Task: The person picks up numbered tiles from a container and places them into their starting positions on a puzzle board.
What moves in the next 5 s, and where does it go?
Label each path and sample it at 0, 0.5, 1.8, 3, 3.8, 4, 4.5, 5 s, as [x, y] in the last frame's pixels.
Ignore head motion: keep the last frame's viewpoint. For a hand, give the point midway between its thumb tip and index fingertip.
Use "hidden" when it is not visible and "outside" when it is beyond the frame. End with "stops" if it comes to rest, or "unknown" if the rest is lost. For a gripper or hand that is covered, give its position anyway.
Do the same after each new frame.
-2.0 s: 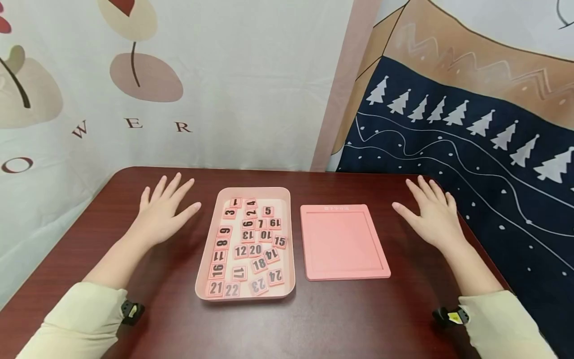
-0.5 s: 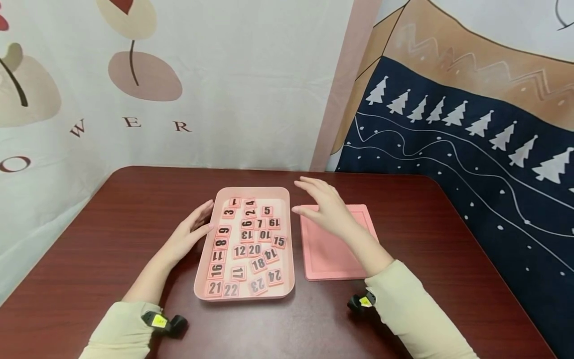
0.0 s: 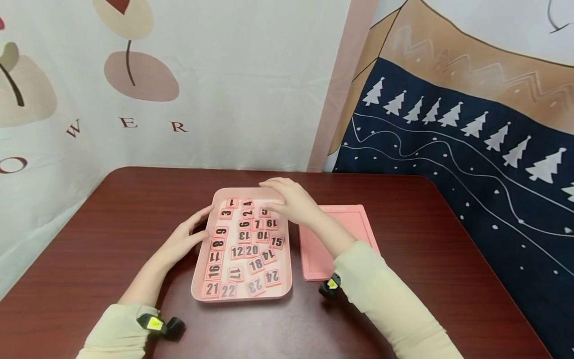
pink number 1 tile: [232, 203] [232, 203] [232, 203] [233, 204] [261, 193] [275, 198] [301, 209] [313, 218]
right hand: [252, 195] [234, 197] [224, 202] [226, 205] [258, 196] [271, 201] [298, 212] [309, 220]

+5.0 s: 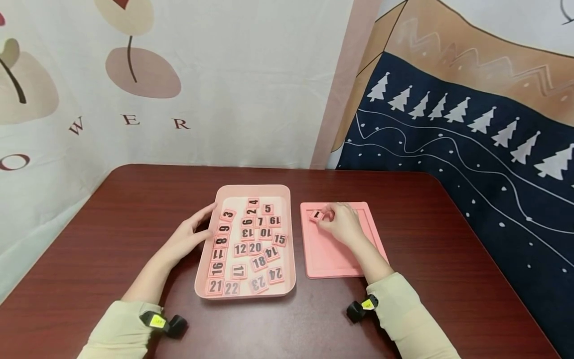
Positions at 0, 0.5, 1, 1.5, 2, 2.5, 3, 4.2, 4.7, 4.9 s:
right hand: [313, 217] [310, 216] [308, 220] [313, 223] [310, 223] [310, 221] [308, 219] [247, 206] stops

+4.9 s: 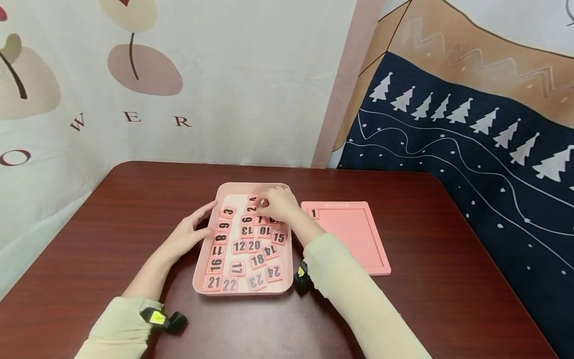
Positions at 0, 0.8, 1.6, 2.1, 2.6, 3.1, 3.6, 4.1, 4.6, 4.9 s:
pink number 2 tile: [251, 209] [251, 210] [253, 203] [270, 197] [299, 202] [320, 207] [325, 215] stops
right hand: [247, 209] [245, 210] [247, 207] [265, 199] [293, 205] [314, 210] [319, 217] [319, 221] [319, 218] [319, 215]

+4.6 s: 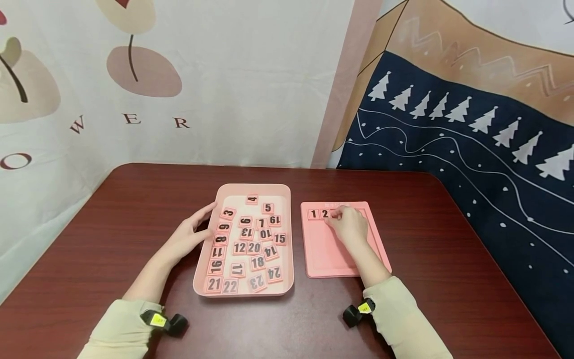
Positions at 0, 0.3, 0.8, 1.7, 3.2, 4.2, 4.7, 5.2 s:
pink number 3 tile: [228, 213] [228, 213] [228, 213] [228, 213] [229, 212] [232, 196] [264, 192] [311, 201]
right hand: [321, 217] [321, 214] [279, 199] [225, 203] [223, 214] [226, 198] [258, 194] [304, 204]

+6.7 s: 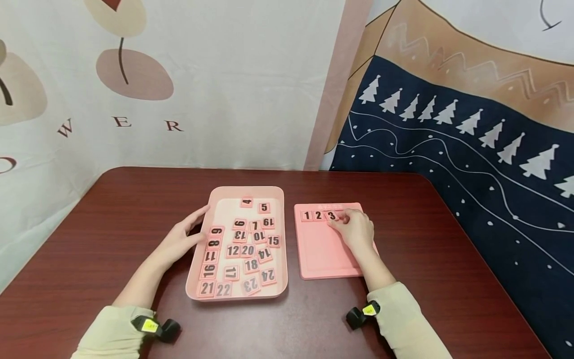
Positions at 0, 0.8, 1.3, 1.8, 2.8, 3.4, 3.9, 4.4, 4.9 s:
pink number 4 tile: [246, 202] [246, 202] [246, 202] [246, 202] [246, 202] [246, 206] [245, 194] [267, 182] [311, 197]
right hand: [325, 219] [324, 213] [277, 191] [244, 187] [236, 200] [236, 205] [235, 194] [258, 183] [302, 195]

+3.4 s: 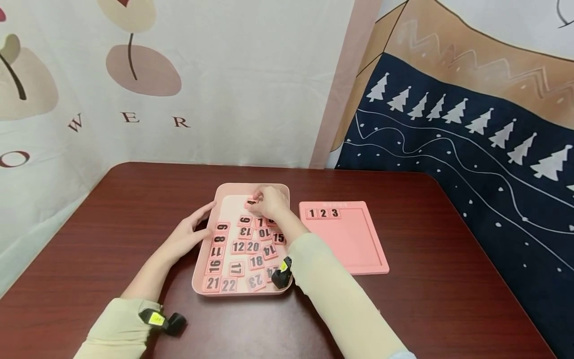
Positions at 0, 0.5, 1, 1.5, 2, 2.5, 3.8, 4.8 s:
pink number 4 tile: [251, 203] [250, 192] [273, 180] [317, 195] [347, 209] [351, 219] [346, 212] [346, 212]
right hand: [242, 202] [241, 191] [264, 180] [308, 193] [338, 210] [344, 220] [344, 215] [262, 201]

